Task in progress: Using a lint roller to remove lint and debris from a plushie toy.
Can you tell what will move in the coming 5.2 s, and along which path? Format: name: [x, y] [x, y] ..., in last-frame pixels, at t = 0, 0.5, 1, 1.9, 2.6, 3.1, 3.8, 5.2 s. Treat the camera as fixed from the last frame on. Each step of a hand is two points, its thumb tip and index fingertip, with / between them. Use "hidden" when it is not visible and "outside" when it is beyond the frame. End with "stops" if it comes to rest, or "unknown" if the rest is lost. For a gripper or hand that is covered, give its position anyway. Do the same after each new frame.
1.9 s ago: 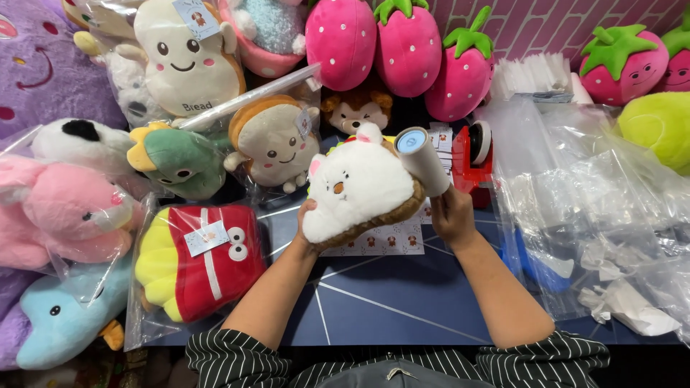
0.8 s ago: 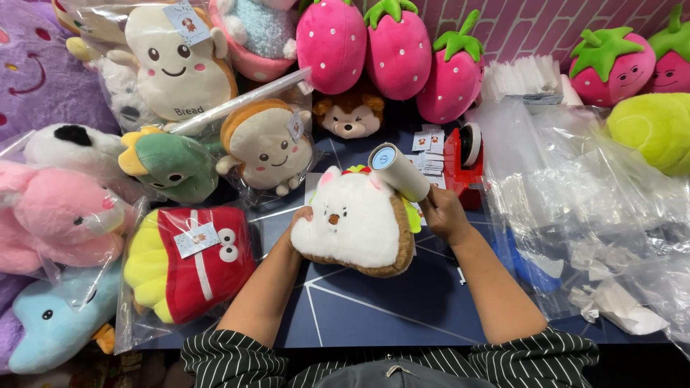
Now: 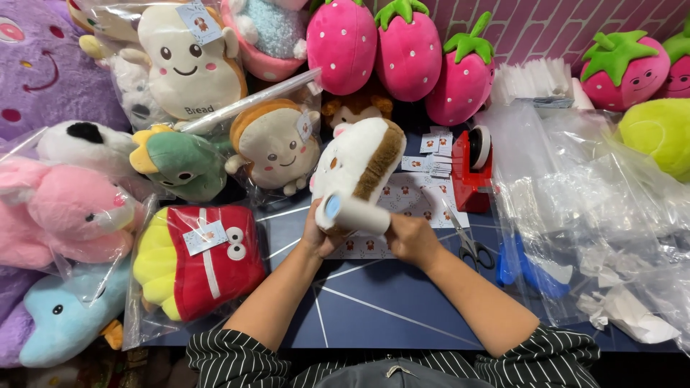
white bear-faced sandwich plushie: [357, 170] [365, 179] [363, 175] [382, 198] [383, 196] [397, 160] [345, 168] [353, 169]
white lint roller with blue handle: [359, 216] [398, 178] [469, 150] [460, 146] [490, 134] [496, 141] [435, 143] [416, 151]
left hand: [325, 197]/[349, 200] [335, 194]/[359, 196] [331, 186]/[353, 188] [349, 225]/[343, 186] [347, 226]/[342, 188] [356, 200]/[323, 171] [338, 206]/[335, 179] [349, 218]/[352, 207]
right hand: [384, 225]/[386, 230] [407, 196]/[406, 202] [446, 179]/[430, 185] [434, 188]/[434, 182] [456, 181]/[449, 163] [422, 190]/[441, 171] [416, 192]/[432, 180] [427, 187]/[426, 187]

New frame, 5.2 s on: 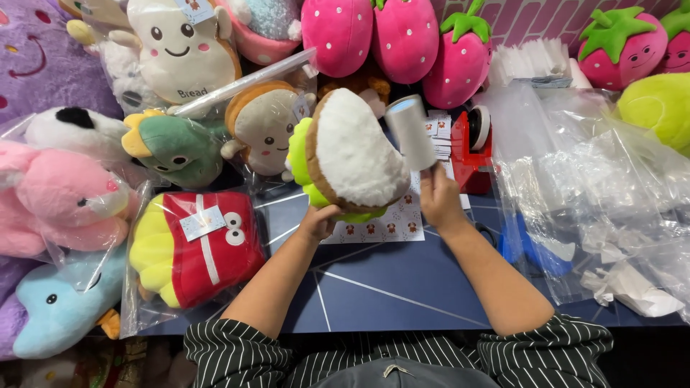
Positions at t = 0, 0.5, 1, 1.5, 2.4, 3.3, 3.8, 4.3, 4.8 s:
white bear-faced sandwich plushie: [349, 156] [364, 175] [351, 159] [363, 169] [353, 168] [339, 160] [332, 154] [329, 152] [331, 164]
white lint roller with blue handle: [413, 136] [400, 147] [386, 166] [411, 145] [364, 187] [358, 189] [361, 191] [356, 212] [388, 160]
left hand: [347, 206]/[350, 194] [352, 217]/[348, 182] [355, 217]/[332, 170] [357, 218]/[339, 162] [353, 210]/[330, 162] [300, 169]/[325, 161] [307, 178]/[320, 164] [318, 177]/[326, 168] [326, 186]/[332, 169]
right hand: [424, 171]/[424, 173] [418, 178]/[418, 179] [415, 188]/[416, 187] [435, 174]/[438, 179] [399, 200]/[401, 204] [386, 206]/[392, 204] [385, 208]/[392, 208] [386, 211]/[394, 209] [403, 190]/[402, 192]

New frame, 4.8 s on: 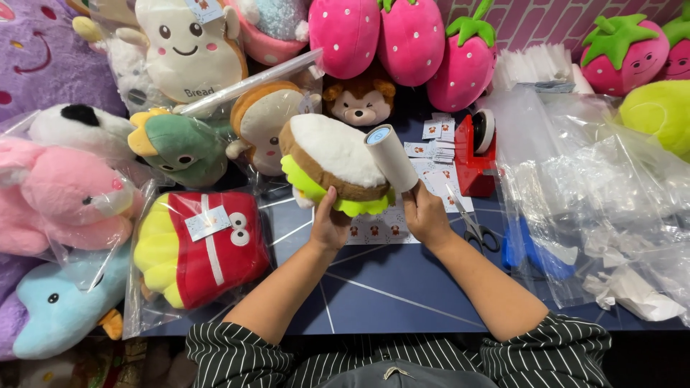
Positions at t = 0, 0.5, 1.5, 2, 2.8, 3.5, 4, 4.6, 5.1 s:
white bear-faced sandwich plushie: [336, 164] [334, 168] [328, 165] [340, 165] [364, 152] [357, 186] [360, 184] [358, 154] [359, 157]
white lint roller with blue handle: [394, 161] [402, 169] [403, 160] [381, 179] [433, 133] [404, 167] [401, 164] [435, 128] [417, 138]
left hand: [331, 186]/[336, 169] [353, 201]/[306, 184] [333, 190]/[330, 177] [314, 197]/[326, 173] [288, 176]/[339, 157] [317, 173]/[340, 174] [333, 181]/[348, 185] [354, 199]/[335, 168] [349, 194]/[336, 164]
right hand: [408, 191]/[407, 193] [373, 213]/[384, 208] [401, 196]/[398, 192] [390, 206]/[388, 205] [420, 177]/[418, 168] [418, 189]/[417, 194] [417, 188]/[420, 191] [442, 166]/[433, 176] [429, 174]/[426, 168]

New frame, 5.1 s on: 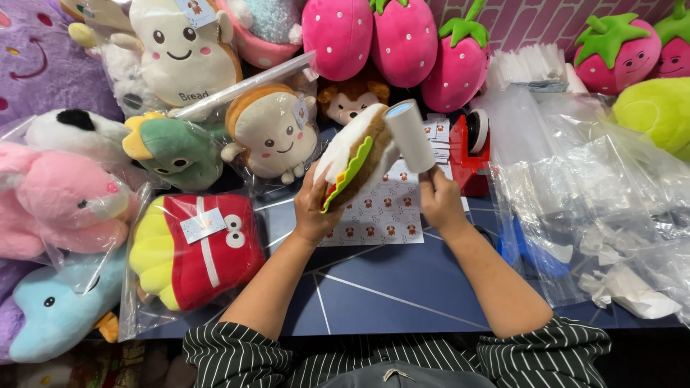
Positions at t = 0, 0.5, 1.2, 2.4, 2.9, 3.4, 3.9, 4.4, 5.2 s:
white bear-faced sandwich plushie: [355, 158] [369, 167] [366, 164] [344, 158] [365, 186] [367, 188] [352, 162] [354, 164] [362, 183]
white lint roller with blue handle: [412, 139] [421, 132] [425, 129] [413, 138] [394, 155] [400, 148] [384, 174] [387, 177] [396, 151]
left hand: [345, 195]/[332, 165] [355, 198]/[350, 176] [341, 185]/[312, 154] [336, 193]/[331, 174] [344, 208]/[343, 179] [351, 217]/[343, 164] [355, 205]/[328, 153] [355, 206]/[330, 157] [337, 215]/[338, 185]
right hand: [424, 174]/[422, 168] [433, 167]/[430, 170] [419, 177]/[417, 180] [422, 171]/[420, 183] [417, 185]/[419, 184] [420, 179]/[420, 183] [413, 193]/[417, 194] [413, 193]/[422, 194] [414, 182]/[414, 179]

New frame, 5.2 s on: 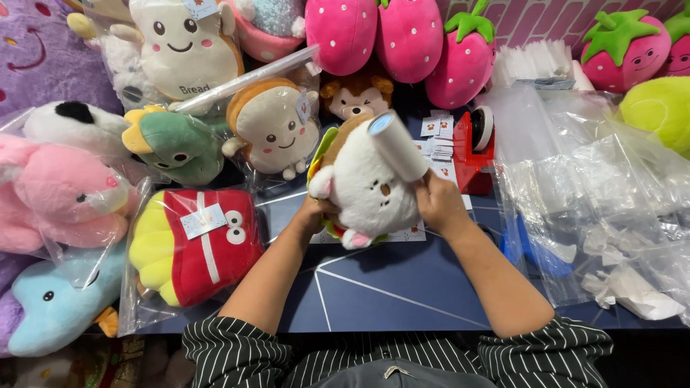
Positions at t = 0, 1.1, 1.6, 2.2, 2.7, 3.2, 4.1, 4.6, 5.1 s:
white bear-faced sandwich plushie: [364, 181] [353, 195] [341, 166] [333, 158] [341, 157] [341, 162] [382, 179] [358, 157] [355, 156]
white lint roller with blue handle: [400, 149] [398, 163] [401, 165] [408, 149] [375, 177] [392, 161] [450, 117] [374, 180] [371, 188]
left hand: [339, 212]/[340, 182] [316, 187]/[322, 178] [314, 173]/[317, 186] [307, 180]/[323, 162] [323, 187]/[334, 173] [319, 186]/[333, 173] [342, 186]/[335, 154] [322, 176]/[343, 170] [322, 179]/[342, 173]
right hand: [418, 181]/[418, 178] [416, 185]/[416, 198] [416, 186]/[418, 199] [422, 178]/[422, 185] [393, 198]/[393, 199] [400, 191]/[399, 190] [436, 161]/[435, 158] [392, 201]/[398, 197] [390, 205]/[394, 202]

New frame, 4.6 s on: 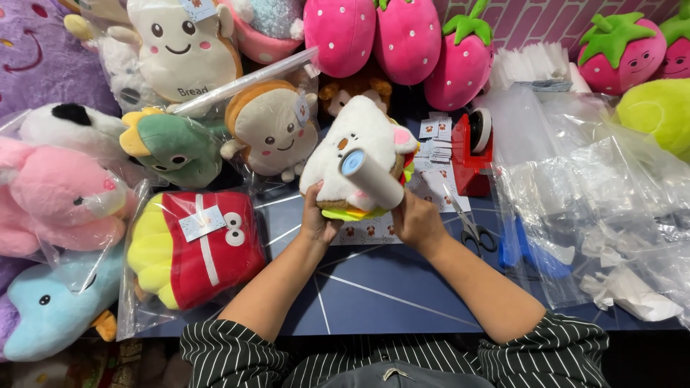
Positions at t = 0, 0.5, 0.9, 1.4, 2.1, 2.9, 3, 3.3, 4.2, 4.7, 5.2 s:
white bear-faced sandwich plushie: [357, 158] [354, 158] [359, 156] [352, 157] [361, 153] [356, 164] [356, 164] [360, 167] [349, 150] [365, 164] [367, 170]
white lint roller with blue handle: [373, 181] [370, 189] [434, 139] [408, 155] [434, 140] [389, 165] [397, 156] [402, 157] [363, 196] [427, 133] [428, 136]
left hand: [320, 178]/[342, 171] [320, 181]/[341, 174] [324, 182]/[343, 174] [323, 178]/[346, 169] [324, 183]/[343, 173] [345, 195]/[340, 172] [345, 198]/[341, 175] [334, 187]/[352, 185] [331, 185]/[346, 182] [361, 213]/[338, 172] [346, 188]/[362, 189]
right hand: [391, 202]/[397, 198] [388, 206]/[393, 203] [436, 171]/[431, 172] [415, 186]/[413, 187] [412, 183]/[406, 196] [414, 188]/[404, 196] [412, 188]/[402, 197] [409, 187]/[399, 192] [389, 210]/[397, 209] [413, 178]/[415, 182] [406, 187]/[410, 190]

